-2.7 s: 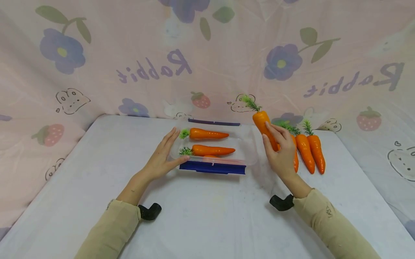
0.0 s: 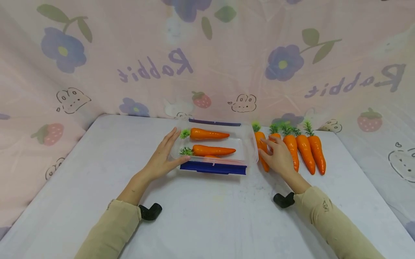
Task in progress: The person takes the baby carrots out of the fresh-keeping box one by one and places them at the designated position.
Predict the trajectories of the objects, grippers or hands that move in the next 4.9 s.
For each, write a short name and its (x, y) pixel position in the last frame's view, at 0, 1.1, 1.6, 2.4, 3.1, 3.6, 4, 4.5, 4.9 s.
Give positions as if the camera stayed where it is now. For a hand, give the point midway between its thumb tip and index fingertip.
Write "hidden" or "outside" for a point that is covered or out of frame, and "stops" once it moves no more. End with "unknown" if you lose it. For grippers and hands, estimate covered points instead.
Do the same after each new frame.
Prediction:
right hand: (263, 145) (254, 124) (236, 131) (221, 150) (219, 153) stops

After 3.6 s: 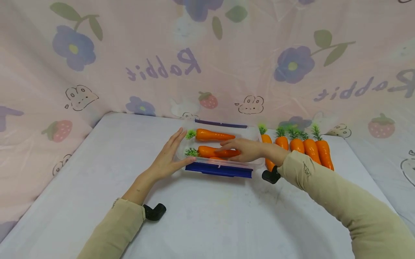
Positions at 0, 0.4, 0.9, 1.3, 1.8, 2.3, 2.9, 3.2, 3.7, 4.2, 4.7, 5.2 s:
orange toy carrot: (217, 153) (216, 153) (216, 152) (219, 152) (222, 147) (225, 143) (232, 140) (233, 136) (246, 128) (261, 126) (273, 133) (281, 139)
right hand: (224, 156) (223, 155) (222, 154) (225, 155) (229, 154) (232, 152) (237, 148) (239, 145) (250, 138) (264, 136) (274, 140) (283, 147)

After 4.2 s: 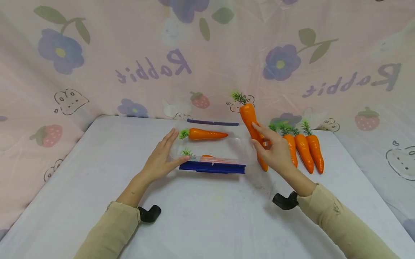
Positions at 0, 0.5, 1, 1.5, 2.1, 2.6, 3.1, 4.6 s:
orange toy carrot: (252, 124) (263, 129) (271, 135) (283, 138) (296, 140) (309, 140) (321, 142) (325, 150)
right hand: (255, 133) (265, 137) (274, 143) (285, 144) (298, 147) (311, 147) (325, 147) (330, 154)

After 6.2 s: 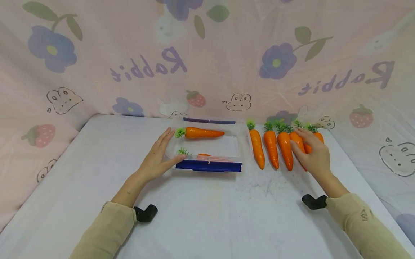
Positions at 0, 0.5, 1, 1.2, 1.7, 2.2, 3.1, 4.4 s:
orange toy carrot: (209, 156) (209, 156) (209, 156) (209, 156) (209, 156) (209, 156) (210, 156) (224, 154)
right hand: (296, 136) (278, 136) (260, 135) (250, 136) (232, 138) (220, 149) (217, 158) (216, 153)

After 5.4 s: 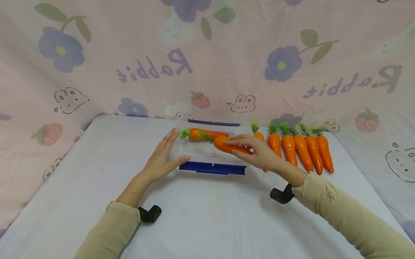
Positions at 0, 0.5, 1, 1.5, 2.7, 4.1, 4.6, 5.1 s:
orange toy carrot: (231, 147) (240, 143) (255, 144) (272, 154) (282, 177) (280, 189) stops
right hand: (231, 148) (240, 147) (256, 148) (272, 155) (281, 178) (281, 160) (270, 144) (254, 139)

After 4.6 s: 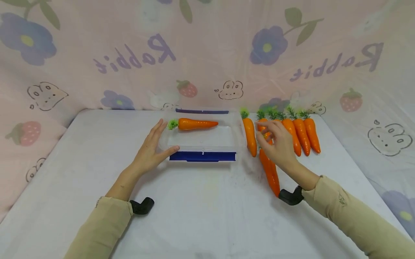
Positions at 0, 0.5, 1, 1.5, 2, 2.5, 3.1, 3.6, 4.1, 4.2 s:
right hand: (259, 129) (243, 124) (223, 122) (208, 122) (198, 127) (196, 126) (193, 125) (193, 130) stops

